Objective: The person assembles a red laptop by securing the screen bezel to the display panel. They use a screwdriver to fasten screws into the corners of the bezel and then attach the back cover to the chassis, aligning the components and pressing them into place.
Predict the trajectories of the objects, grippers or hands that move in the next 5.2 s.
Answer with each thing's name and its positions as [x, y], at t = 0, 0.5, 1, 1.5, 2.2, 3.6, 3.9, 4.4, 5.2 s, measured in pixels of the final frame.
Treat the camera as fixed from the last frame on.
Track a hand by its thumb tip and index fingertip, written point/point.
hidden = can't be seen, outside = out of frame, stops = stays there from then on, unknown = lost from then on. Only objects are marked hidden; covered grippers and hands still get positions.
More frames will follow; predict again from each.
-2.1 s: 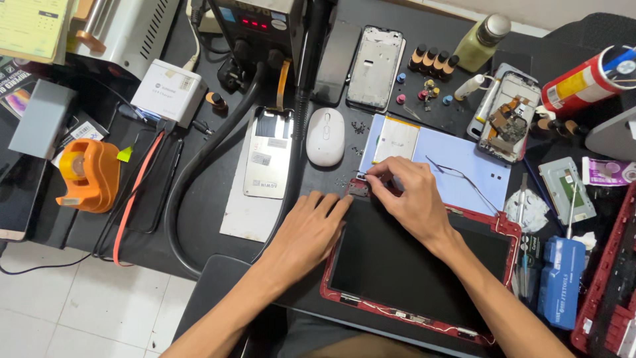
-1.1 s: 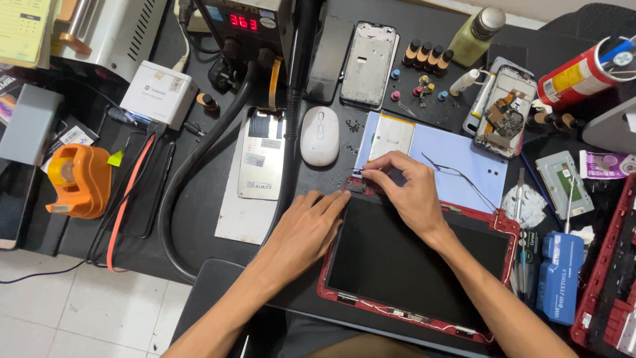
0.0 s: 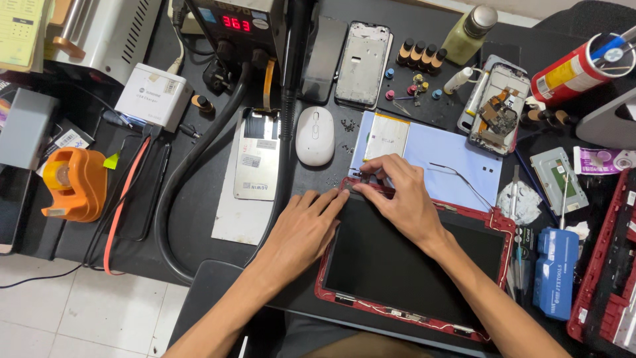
blue-capped precision screwdriver: [520, 275] [520, 275] [520, 275] [528, 290] [535, 281] [544, 264] [546, 244] [520, 214] [496, 232]
left hand: [336, 225]/[343, 191] [338, 221]/[343, 191] [344, 223]/[350, 189] [354, 171]/[363, 150] [331, 142]/[333, 136] [330, 142]/[334, 145] [340, 132]/[339, 129] [356, 197]/[360, 203] [359, 195]/[364, 201]
right hand: [357, 189]/[366, 168] [365, 189]/[372, 166] [526, 238]/[530, 226] [511, 280]/[523, 262] [515, 266]/[531, 263] [528, 272]/[526, 241] [541, 256]/[549, 237] [516, 216]/[528, 192] [496, 234]/[528, 222]

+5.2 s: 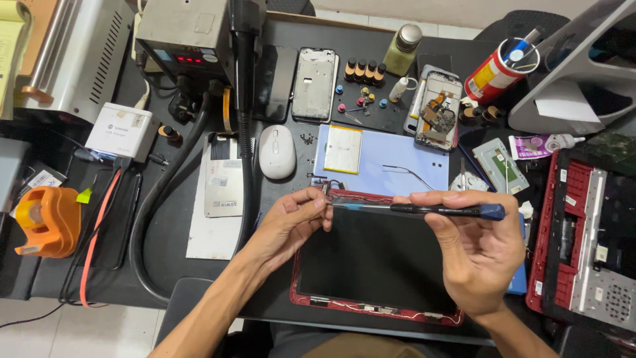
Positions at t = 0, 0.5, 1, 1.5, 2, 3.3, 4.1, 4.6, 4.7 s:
blue-capped precision screwdriver: [412, 209] [406, 199] [339, 172] [338, 177] [334, 174] [335, 173] [449, 174] [480, 261] [475, 256]
tiny black screw: [329, 203] [328, 198] [313, 194] [317, 195] hidden hidden hidden hidden hidden
left hand: [320, 200]/[325, 205] [317, 198]/[321, 202] [308, 188]/[300, 183] [319, 193]/[307, 187] [320, 193]/[309, 188] [319, 193]/[307, 187] [308, 194]/[292, 174] [352, 190]/[348, 177] [392, 200]/[389, 185]
right hand: [433, 216]/[454, 201] [417, 207]/[440, 186] [355, 181]/[377, 158] [360, 184]/[375, 159] [353, 181]/[365, 160] [334, 176]/[361, 156] [431, 182]/[447, 152] [466, 226]/[471, 204] [464, 228]/[471, 206]

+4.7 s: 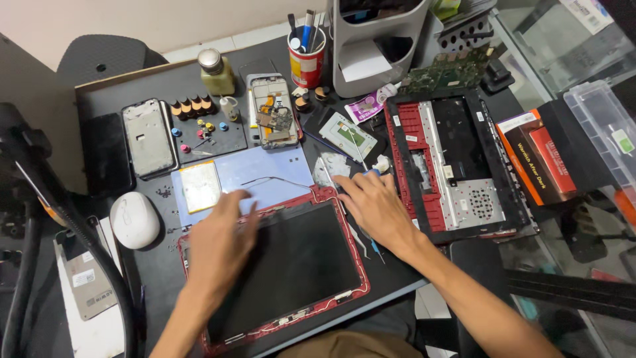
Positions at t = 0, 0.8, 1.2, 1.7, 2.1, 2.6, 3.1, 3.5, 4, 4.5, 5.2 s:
small metal laptop hinge: hidden hidden hidden [340, 173] [282, 224] [273, 225] [275, 229] [271, 228] [311, 197] [329, 186] [320, 189]
left hand: [256, 210]/[247, 198] [366, 125]/[371, 114] [364, 125]/[364, 120] [336, 176]/[330, 162] [281, 231]/[281, 215] [275, 233]/[268, 219] [272, 236]/[270, 226] [268, 233]/[268, 210] [317, 203]/[311, 178] [337, 193]/[335, 198] [309, 218]/[306, 203]
right hand: [342, 200]/[337, 178] [387, 169]/[401, 148] [420, 144]/[419, 137] [350, 194]/[355, 162] [292, 238]/[290, 216] [283, 237]/[281, 220] [289, 240]/[285, 228] [296, 243]/[285, 206] [331, 204]/[323, 192] [344, 183]/[343, 175] [332, 188]/[327, 180]

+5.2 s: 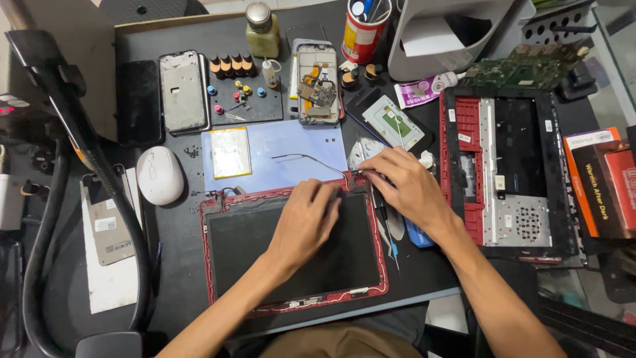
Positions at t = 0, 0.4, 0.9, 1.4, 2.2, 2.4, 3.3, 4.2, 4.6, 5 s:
blue-capped precision screwdriver: [387, 227] [387, 227] [387, 227] [387, 227] [408, 186] [413, 186] [208, 148] [192, 147] [219, 151] [323, 169]
tiny black screw: hidden hidden hidden hidden hidden hidden hidden [199, 164] [198, 172] [272, 194]
left hand: [337, 205]/[336, 188] [353, 222]/[355, 196] [358, 225]/[358, 191] [359, 224]/[360, 188] [357, 220]/[361, 192] [350, 224]/[354, 194] [178, 176]/[182, 156] [202, 168]/[194, 161] [213, 173]/[201, 170] [280, 201]/[265, 195]
right hand: [368, 177]/[364, 168] [365, 174]/[361, 167] [367, 173]/[362, 164] [381, 178]/[387, 171] [401, 185]/[416, 180] [413, 174]/[424, 173] [240, 148]/[241, 131] [228, 145]/[228, 128] [261, 150]/[264, 130] [352, 167]/[358, 148]

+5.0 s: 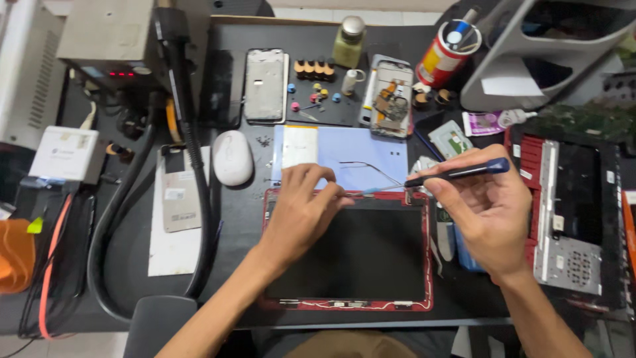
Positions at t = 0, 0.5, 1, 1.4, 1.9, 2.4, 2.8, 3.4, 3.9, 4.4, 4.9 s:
blue-capped precision screwdriver: [422, 181] [507, 193] [478, 192] [470, 193] [473, 194] [471, 188] [474, 191] [465, 167] [286, 144] [281, 145] [290, 148]
tiny black screw: [347, 196] [440, 197] [428, 197] hidden hidden hidden hidden hidden hidden hidden hidden
left hand: [348, 203]/[337, 195] [418, 251]/[415, 206] [419, 256]/[420, 209] unknown
right hand: [434, 184]/[445, 167] [512, 201]/[579, 183] [479, 201]/[532, 186] [460, 197]/[515, 185] [478, 193]/[521, 187] [486, 187]/[524, 183] [476, 186]/[522, 185] [471, 171]/[501, 151] [301, 148]/[305, 127] [295, 147]/[299, 129] [309, 150]/[319, 130]

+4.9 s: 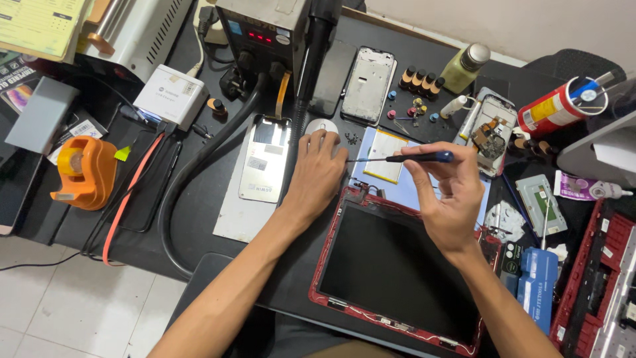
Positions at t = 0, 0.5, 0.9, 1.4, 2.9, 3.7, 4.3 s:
blue-capped precision screwdriver: [397, 158] [426, 162] [454, 167] [456, 170] [363, 196] [369, 198] [373, 199]
tiny black screw: hidden [354, 158] [367, 162] [368, 162] hidden hidden hidden
left hand: [335, 164]/[339, 155] [353, 159]/[349, 155] [361, 158]/[364, 166] [360, 159]/[363, 166] [326, 156]/[356, 167] stops
right hand: [410, 165]/[429, 150] [443, 170]/[468, 158] [476, 173]/[504, 171] [482, 164]/[510, 171] [372, 204]/[386, 185] [377, 205]/[397, 191] [380, 207]/[399, 191]

